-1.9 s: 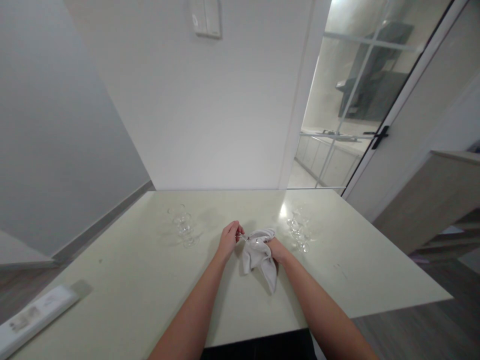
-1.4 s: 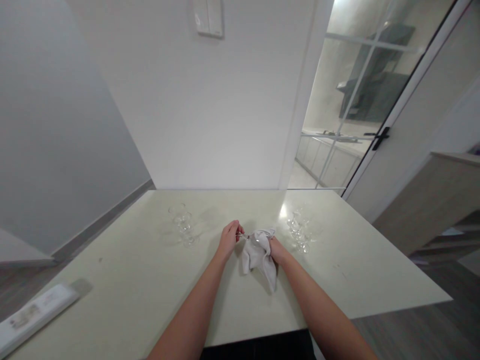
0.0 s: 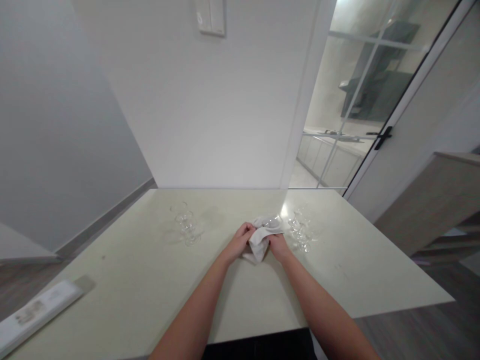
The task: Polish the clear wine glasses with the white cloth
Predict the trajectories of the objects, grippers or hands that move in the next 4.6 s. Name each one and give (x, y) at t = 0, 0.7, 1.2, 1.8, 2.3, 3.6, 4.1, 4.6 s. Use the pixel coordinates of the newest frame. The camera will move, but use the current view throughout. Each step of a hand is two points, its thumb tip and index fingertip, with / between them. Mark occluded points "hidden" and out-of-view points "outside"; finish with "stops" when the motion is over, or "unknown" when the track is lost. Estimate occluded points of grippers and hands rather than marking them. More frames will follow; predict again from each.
white cloth: (260, 241) (261, 259) (260, 260) (259, 258) (261, 243) (261, 266) stops
clear wine glass: (265, 225) (257, 236) (258, 232) (257, 232) (233, 219) (279, 212) (283, 212) (284, 214)
left hand: (256, 229)/(255, 234) (254, 232)/(255, 222) (256, 232)/(254, 221) (258, 235)/(256, 223) (229, 216)/(232, 209) (291, 211)/(277, 202) (294, 212)/(280, 202) (295, 212)/(281, 202)
right hand: (263, 232)/(260, 227) (252, 246)/(249, 240) (252, 244)/(249, 238) (251, 244)/(248, 237) (269, 222)/(255, 230) (252, 239)/(248, 241) unknown

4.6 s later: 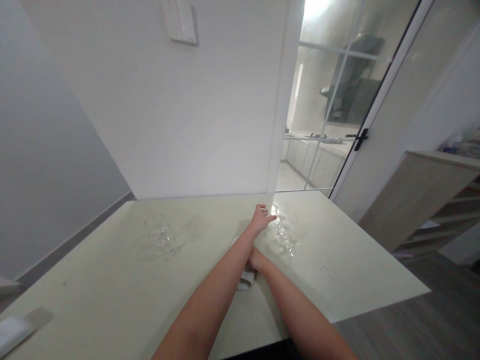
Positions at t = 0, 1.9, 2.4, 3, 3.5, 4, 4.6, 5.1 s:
white cloth: (247, 278) hidden (245, 260) (246, 264) (241, 253) (238, 252) (241, 270) (243, 270)
clear wine glass: (164, 242) (226, 244) (228, 249) (231, 249) (231, 244) (230, 247) (234, 256) (234, 255)
left hand: (280, 217)/(266, 207) (229, 249)/(218, 228) (230, 252)/(231, 247) (227, 245)/(226, 242) (220, 238)/(224, 238) (216, 236)/(218, 248) stops

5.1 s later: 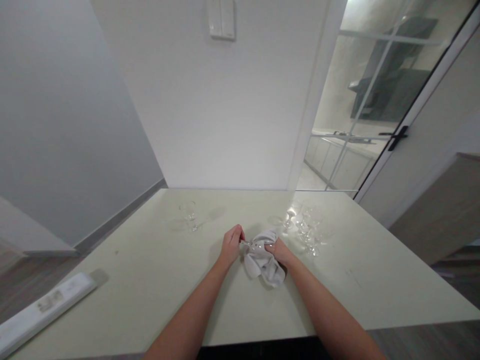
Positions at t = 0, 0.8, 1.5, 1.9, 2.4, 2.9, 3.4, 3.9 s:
white cloth: (265, 261) (267, 264) (263, 236) (257, 249) (258, 263) stops
clear wine glass: (257, 246) (256, 244) (267, 227) (260, 233) (253, 238) stops
left hand: (241, 227)/(244, 240) (240, 226)/(243, 238) (252, 230)/(251, 238) (254, 233)/(249, 230) (256, 237)/(252, 224) stops
right hand: (262, 247)/(259, 243) (262, 241)/(259, 242) (266, 231)/(263, 226) (254, 245)/(252, 241) (250, 253)/(247, 245) (252, 255)/(249, 245) (253, 256)/(250, 247) (250, 253)/(246, 242)

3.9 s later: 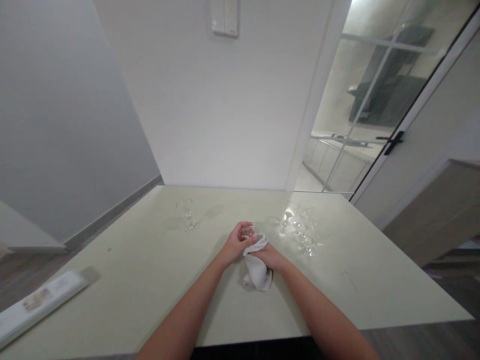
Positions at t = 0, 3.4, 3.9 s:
clear wine glass: (252, 237) hidden (281, 228)

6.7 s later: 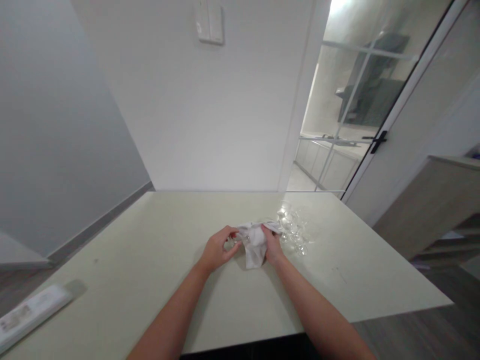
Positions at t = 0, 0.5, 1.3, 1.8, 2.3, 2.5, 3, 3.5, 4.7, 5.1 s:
left hand: (239, 244)/(240, 235) (224, 223)/(232, 236) (237, 238)/(236, 237) (236, 238)/(237, 237) (237, 239)/(237, 237) (237, 238)/(237, 237) (237, 238)/(237, 237) (233, 233)/(235, 235) (233, 234)/(235, 234) (230, 230)/(235, 238)
right hand: (262, 226)/(263, 225) (247, 241)/(248, 235) (254, 233)/(256, 228) (254, 233)/(255, 229) (254, 232)/(256, 227) (254, 232)/(256, 228) (254, 232)/(256, 228) (247, 246)/(248, 238) stops

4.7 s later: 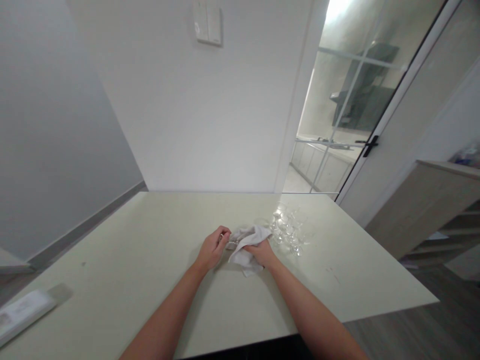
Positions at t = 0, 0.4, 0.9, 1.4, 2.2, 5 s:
left hand: (228, 235)/(231, 235) (226, 231)/(230, 240) (231, 241)/(232, 238) (218, 227)/(221, 235) (223, 228)/(224, 238) (224, 231)/(226, 241)
right hand: (242, 247)/(244, 239) (243, 246)/(244, 236) (251, 233)/(252, 230) (248, 238)/(247, 234) (241, 248)/(241, 239) unknown

